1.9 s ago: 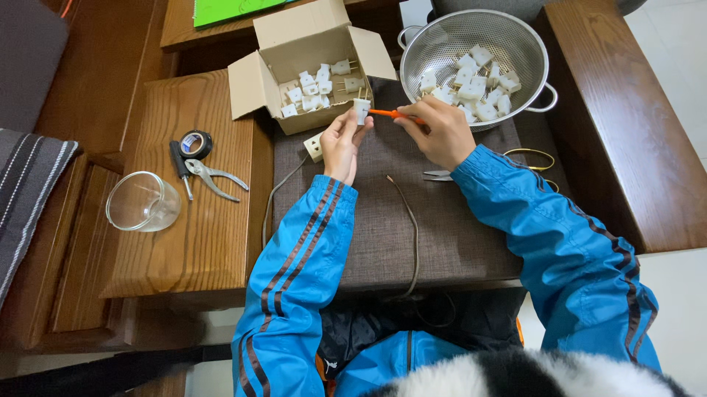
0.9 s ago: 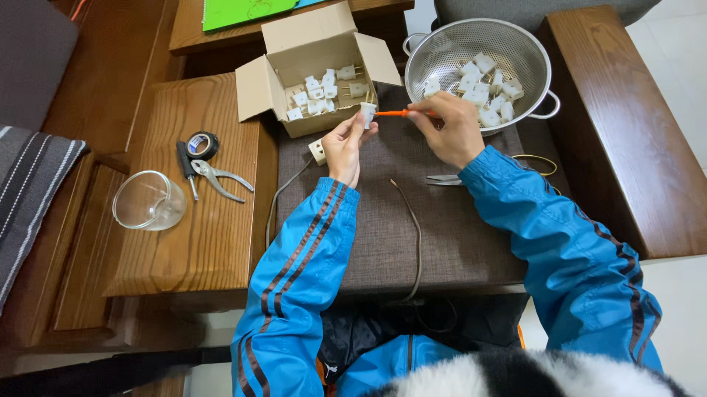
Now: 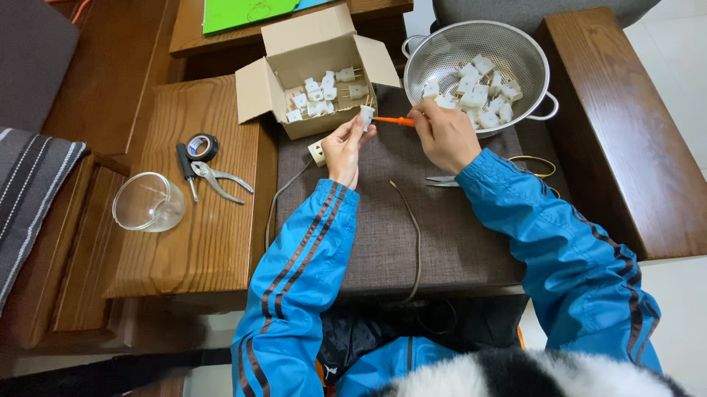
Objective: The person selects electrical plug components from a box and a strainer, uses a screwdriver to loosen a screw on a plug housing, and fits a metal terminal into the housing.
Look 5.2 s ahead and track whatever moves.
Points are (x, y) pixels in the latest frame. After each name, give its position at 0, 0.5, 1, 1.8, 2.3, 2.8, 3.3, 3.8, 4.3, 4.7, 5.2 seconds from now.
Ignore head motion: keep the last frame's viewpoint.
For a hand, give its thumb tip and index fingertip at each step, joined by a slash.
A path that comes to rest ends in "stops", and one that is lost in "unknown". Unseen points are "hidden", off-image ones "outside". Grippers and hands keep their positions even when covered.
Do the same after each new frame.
right hand: (415, 115)/(415, 114) (409, 123)/(410, 122) (401, 128)/(404, 119) (404, 123)/(407, 113) (403, 125)/(406, 118) (406, 120)/(405, 126) (408, 126)/(402, 128) (404, 126)/(405, 117) (413, 111)/(406, 133) (414, 112)/(414, 115) (407, 122)/(408, 113)

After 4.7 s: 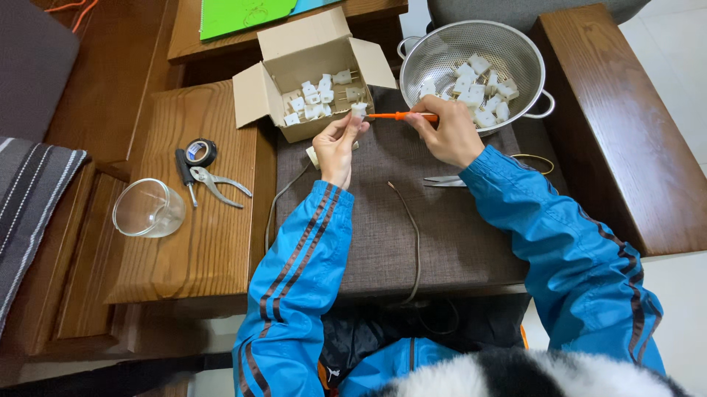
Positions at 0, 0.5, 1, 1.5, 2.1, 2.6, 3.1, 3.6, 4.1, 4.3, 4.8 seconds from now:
right hand: (410, 113)/(410, 115) (402, 123)/(404, 113) (401, 120)/(402, 113) (403, 119)/(403, 111) (402, 121)/(399, 114) (406, 118)/(407, 129) (404, 122)/(406, 116) (410, 106)/(412, 93) (404, 113)/(400, 109) stops

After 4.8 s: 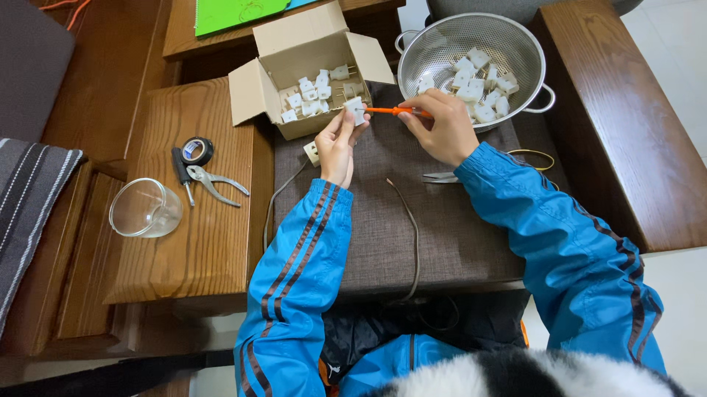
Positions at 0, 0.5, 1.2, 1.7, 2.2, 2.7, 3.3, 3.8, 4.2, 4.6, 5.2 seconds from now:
right hand: (400, 114)/(400, 106) (401, 113)/(400, 109) (404, 115)/(402, 126) (402, 116)/(398, 110) (403, 119)/(398, 111) (410, 103)/(412, 115) (404, 109)/(406, 102) (400, 114)/(399, 106) (400, 120)/(401, 111) (401, 118)/(400, 113) (398, 122)/(394, 135)

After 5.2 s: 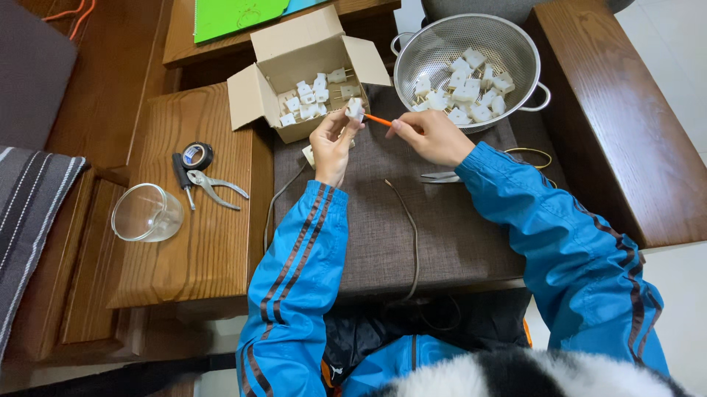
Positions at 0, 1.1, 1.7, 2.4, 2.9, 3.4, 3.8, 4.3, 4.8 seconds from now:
orange screwdriver: (391, 125) (395, 120) (387, 119) (393, 120) (392, 119) (387, 122) (387, 121) (463, 64) (451, 61)
white electrical plug: (355, 110) (358, 113) (350, 107) (354, 109) (355, 113) (353, 114) (381, 127) hidden hidden
left hand: (359, 120)/(352, 106) (362, 120)/(360, 113) (353, 118)/(346, 103) (356, 120)/(351, 107) (358, 117)/(355, 110) (352, 115)/(354, 114) (382, 133)/(384, 122) (373, 128)/(377, 121) (377, 132)/(382, 125)
right hand: (394, 124)/(391, 137) (392, 120)/(403, 116) (391, 126)/(387, 114) (398, 119)/(393, 120) (391, 120)/(399, 116) (387, 125)/(389, 115) (389, 134)/(385, 109) (458, 67)/(470, 67) (451, 69)/(457, 75)

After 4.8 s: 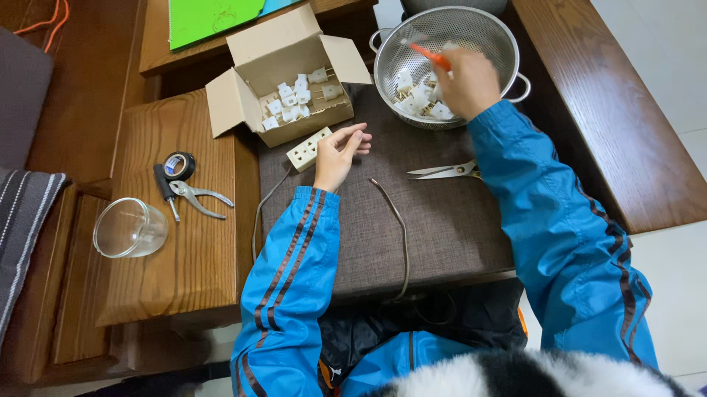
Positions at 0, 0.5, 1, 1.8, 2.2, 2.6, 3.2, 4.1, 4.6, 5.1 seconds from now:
orange screwdriver: (432, 56) (397, 80) (405, 55) (412, 61) (419, 47) (423, 45) (360, 93) (370, 121) stops
white electrical plug: hidden hidden hidden hidden hidden hidden (355, 125) (327, 115) (330, 116) (334, 114)
left hand: (361, 132)/(366, 125) (360, 134)/(365, 126) (358, 133)/(363, 124) (365, 141)/(371, 132) (367, 141)/(374, 135) (367, 140)/(373, 132) (355, 128)/(350, 113) (330, 121)/(325, 111) (327, 118)/(328, 113) (333, 116)/(333, 113)
right hand: (432, 64)/(438, 70) (397, 90)/(399, 87) (400, 65)/(401, 57) (409, 71)/(414, 66) (411, 52)/(414, 71) (414, 48)/(414, 68) (358, 104)/(360, 113) (379, 128)/(372, 114) (374, 130)/(376, 123) (373, 134)/(372, 122)

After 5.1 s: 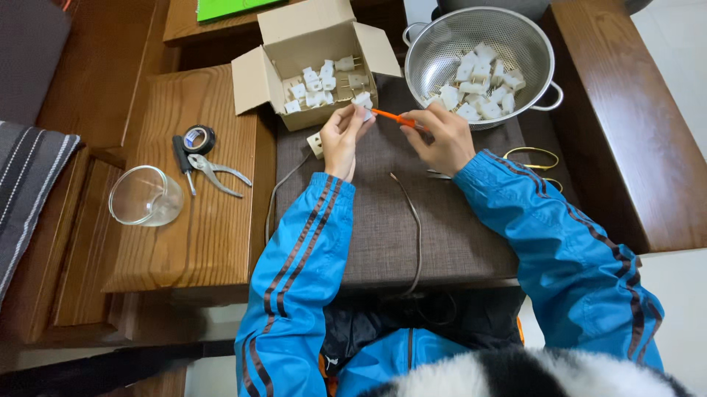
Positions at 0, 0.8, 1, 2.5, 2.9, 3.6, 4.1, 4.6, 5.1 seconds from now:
orange screwdriver: (400, 119) (403, 115) (403, 115) (406, 113) (407, 114) (408, 111) (412, 112) stops
right hand: (401, 128)/(402, 115) (408, 119)/(406, 110) (408, 120)/(407, 112) (414, 118)/(412, 112) (413, 118)/(410, 106) (415, 117)/(422, 109) (426, 111)/(427, 99) (418, 119)/(428, 102) (433, 112)/(431, 103)

